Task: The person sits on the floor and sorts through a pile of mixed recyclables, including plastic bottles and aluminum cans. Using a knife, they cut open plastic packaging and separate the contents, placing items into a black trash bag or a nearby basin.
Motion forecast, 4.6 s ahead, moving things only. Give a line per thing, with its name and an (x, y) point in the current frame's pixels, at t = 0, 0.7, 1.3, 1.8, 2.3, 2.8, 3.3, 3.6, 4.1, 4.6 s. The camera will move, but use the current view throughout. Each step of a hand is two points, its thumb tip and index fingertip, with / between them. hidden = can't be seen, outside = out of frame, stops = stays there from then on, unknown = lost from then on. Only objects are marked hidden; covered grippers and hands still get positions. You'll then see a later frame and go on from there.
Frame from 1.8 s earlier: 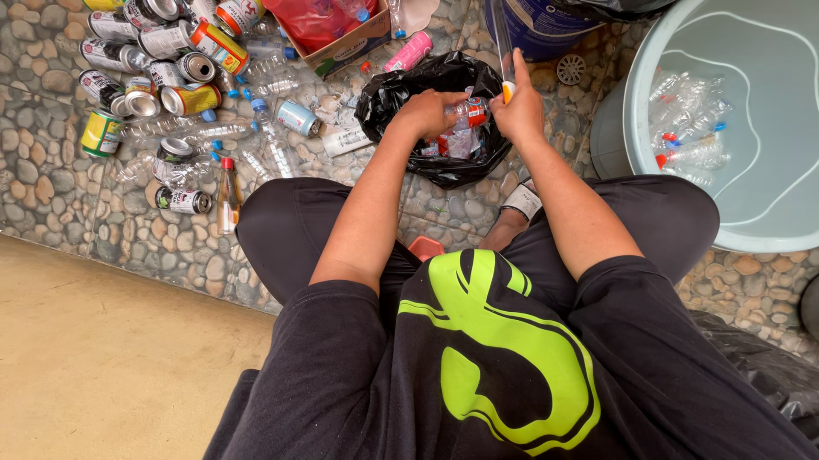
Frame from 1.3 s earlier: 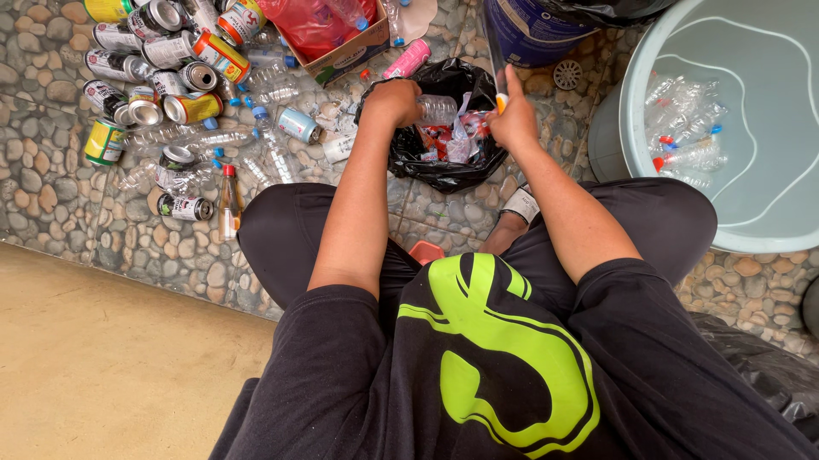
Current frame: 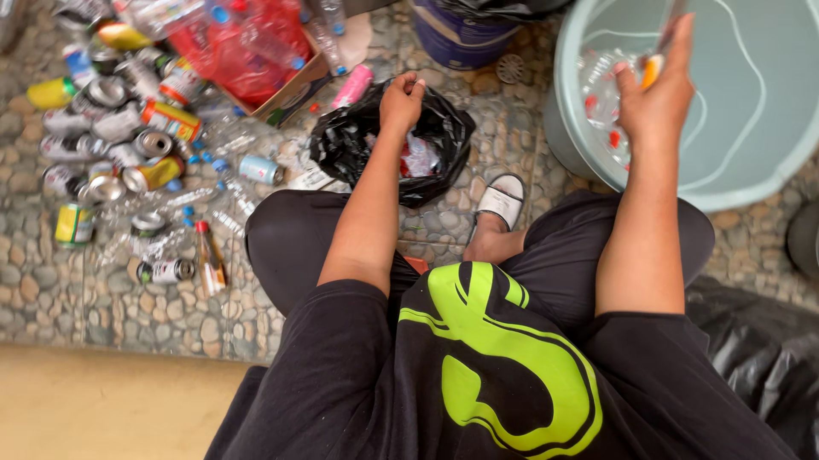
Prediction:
knife with orange and white handle: (660, 54) (369, 116) (382, 100) (371, 88) (366, 90) (383, 85) (430, 63) (425, 68) (405, 91) (465, 69)
small clear bottle with red cap: (320, 114) (320, 114) (317, 96) (314, 79) (321, 49) (337, 46) (400, 104) (411, 120) (352, 102) (426, 103)
red and white bottle label: hidden hidden hidden (313, 74) (312, 33) (329, 34) (400, 90) (420, 105) (400, 122) hidden
left hand: (422, 80)/(412, 75) (290, 134)/(292, 123) (312, 129)/(317, 123) (321, 97)/(310, 98) (319, 57)/(324, 55) (342, 58)/(338, 52) (400, 107)/(402, 100) (405, 144)/(398, 108) (353, 113)/(327, 108) (419, 127)/(419, 85)
right hand: (620, 70)/(692, 19) (387, 143)/(378, 103) (397, 129)/(394, 90) (392, 115)/(383, 85) (391, 125)/(379, 91) (403, 117)/(395, 86) (415, 93)/(438, 49) (424, 108)/(440, 50) (402, 127)/(419, 77) (442, 106)/(476, 43)

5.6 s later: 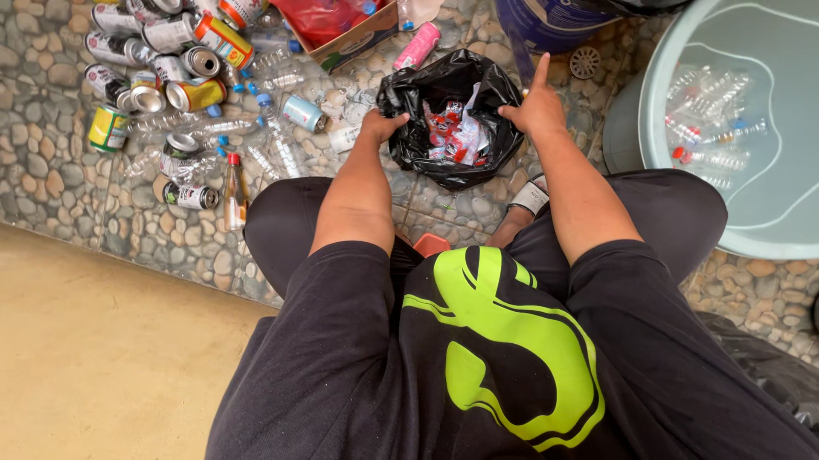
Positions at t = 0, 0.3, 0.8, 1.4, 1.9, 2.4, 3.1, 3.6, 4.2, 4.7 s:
knife with orange and white handle: (526, 70) (534, 54) (556, 48) (549, 80) (467, 70) (451, 72) (620, 9) outside (456, 83) (399, 98)
small black trash bag: (452, 120) (460, 105) (485, 86) (494, 97) stops
white plastic bottle: (343, 139) (343, 139) (343, 139) (343, 139) (343, 139) (363, 138) (503, 3) (781, 70) hidden hidden
left hand: (409, 117)/(394, 112) (392, 83)/(377, 82) (425, 50)/(409, 35) (422, 68)/(435, 52) (337, 137)/(328, 122) (349, 145)/(350, 137) (441, 43)/outside (568, 75)/(590, 27) (291, 99)/(283, 92) (319, 160)/(281, 152)
right hand: (503, 113)/(554, 51) (544, 106)/(556, 38) (557, 99)/(579, 35) (556, 111)/(563, 75) (490, 111)/(486, 59) (473, 111)/(466, 62) (569, 62)/outside (776, 83)/outside (475, 119)/(469, 70) (423, 127)/(409, 88)

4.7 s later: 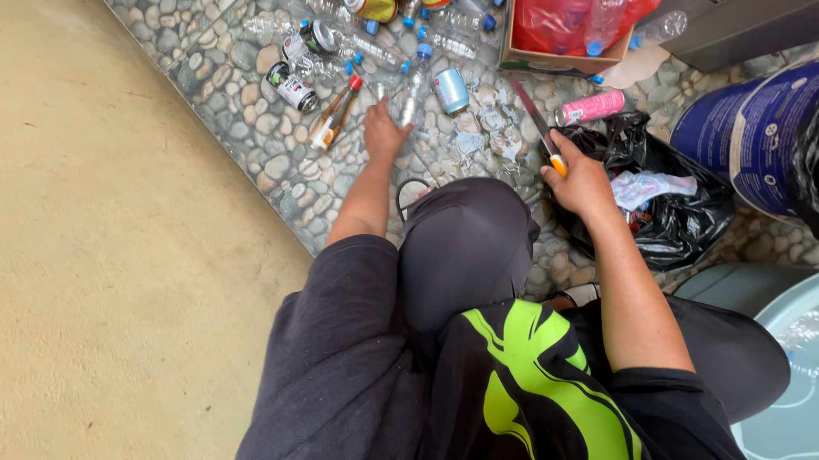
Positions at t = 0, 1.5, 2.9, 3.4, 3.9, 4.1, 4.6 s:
knife with orange and white handle: (544, 133) (514, 161) stops
tall clear bottle with blue cap: (413, 95) (488, 136) (753, 371) stops
small clear bottle with blue cap: (380, 93) (380, 93) outside outside hidden hidden hidden
brown sauce bottle with red cap: (334, 115) (334, 115) (334, 115) (334, 115) (339, 107) (341, 104) (346, 96)
left hand: (411, 127)/(383, 98) (448, 162)/(444, 109) (808, 228)/outside outside (519, 32)/(520, 1) (399, 70)/(391, 45) (352, 128)/(332, 103)
right hand: (544, 171)/(556, 129) (510, 132)/(515, 120) outside outside (728, 202)/(764, 167) (595, 164)/(612, 126) (524, 150)/(529, 130)

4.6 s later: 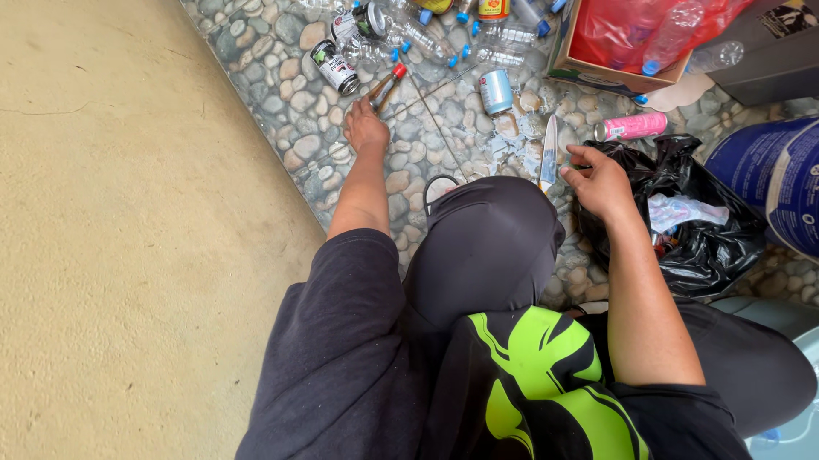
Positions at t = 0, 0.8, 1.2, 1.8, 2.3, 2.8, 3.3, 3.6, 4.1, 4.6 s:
knife with orange and white handle: (549, 161) (549, 161) (549, 161) (549, 161) (549, 161) (549, 161) (543, 165) (583, 158) (814, 165) (755, 175)
brown sauce bottle with red cap: (380, 92) (519, 114) (646, 146) (752, 179) (738, 157) (604, 94) (666, 93) (662, 73) (718, 162) (718, 120)
left hand: (381, 125)/(364, 96) (482, 135)/(500, 94) (602, 157)/(671, 132) (778, 138)/(748, 110) (763, 133)/(739, 112) (647, 74)/(627, 69) (650, 128)/(665, 68) (652, 101)/(640, 58) (681, 168)/(715, 128) (741, 97)/(719, 112)
right hand: (562, 170)/(571, 148) (606, 120)/(598, 117) (701, 164)/(687, 163) (798, 224)/(755, 235) (752, 220)/(701, 231) (552, 182)/(553, 179) (533, 189)/(553, 156) (560, 164)/(565, 151) (748, 181)/(754, 166) (751, 186)/(749, 163)

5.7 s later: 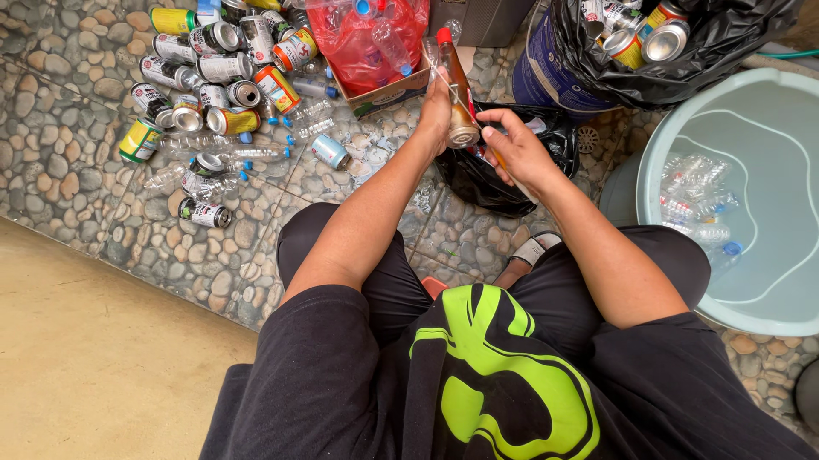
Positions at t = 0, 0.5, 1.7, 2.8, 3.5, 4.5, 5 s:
knife with orange and white handle: (476, 125) (471, 118) (492, 122) (507, 131) (480, 144) (560, 168) (525, 176)
brown sauce bottle with red cap: (456, 92) (451, 94) (458, 102) (474, 111) (486, 130) (566, 96) (714, 191)
left hand: (440, 69)/(460, 78) (446, 66)/(457, 79) (461, 76)/(467, 89) (469, 86)/(486, 98) (485, 116)/(503, 111) (567, 74)/(567, 80) (604, 90)/(603, 82)
right hand: (487, 131)/(478, 120) (484, 126)/(476, 118) (500, 120)/(486, 116) (507, 124)/(504, 111) (502, 149)/(487, 129) (568, 182)/(573, 180) (544, 203)/(546, 192)

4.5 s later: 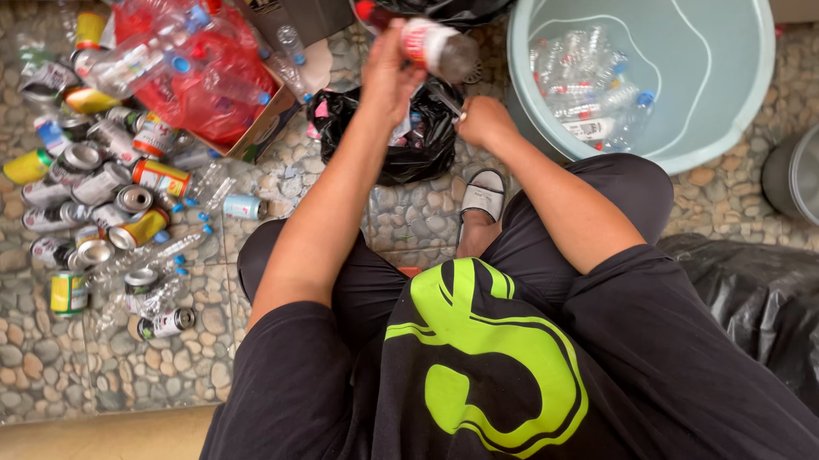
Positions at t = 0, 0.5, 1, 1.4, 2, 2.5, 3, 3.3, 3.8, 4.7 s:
knife with orange and white handle: (453, 110) (427, 133) (364, 190) (349, 183) (347, 196) stops
brown sauce bottle with red cap: (420, 41) (599, 60) stops
small clear bottle with blue cap: (211, 194) (211, 194) (211, 194) (211, 194) (222, 176) (218, 161) (288, 163) (317, 120) (650, 5) hidden
small clear bottle with blue cap: (198, 172) (198, 172) (198, 172) (198, 172) (198, 172) (198, 172) (221, 159) (212, 128) outside hidden
left hand: (394, 26)/(402, 29) (446, 19)/(444, 12) (195, 193)/(196, 196) (234, 220)/(218, 211) (224, 196)/(214, 184) (231, 180)/(219, 162) (243, 173)/(239, 166) (245, 154)/(234, 134) (508, 53)/(523, 26) (206, 151)/(201, 134)
right hand: (461, 121)/(465, 116) (450, 151)/(448, 140) (375, 204)/(360, 184) (360, 201)/(343, 170) (294, 184)/(278, 166) (251, 185)/(224, 156) (317, 178)/(301, 147) (346, 144)/(326, 110) (628, 49)/(669, 0) (325, 136)/(284, 104)

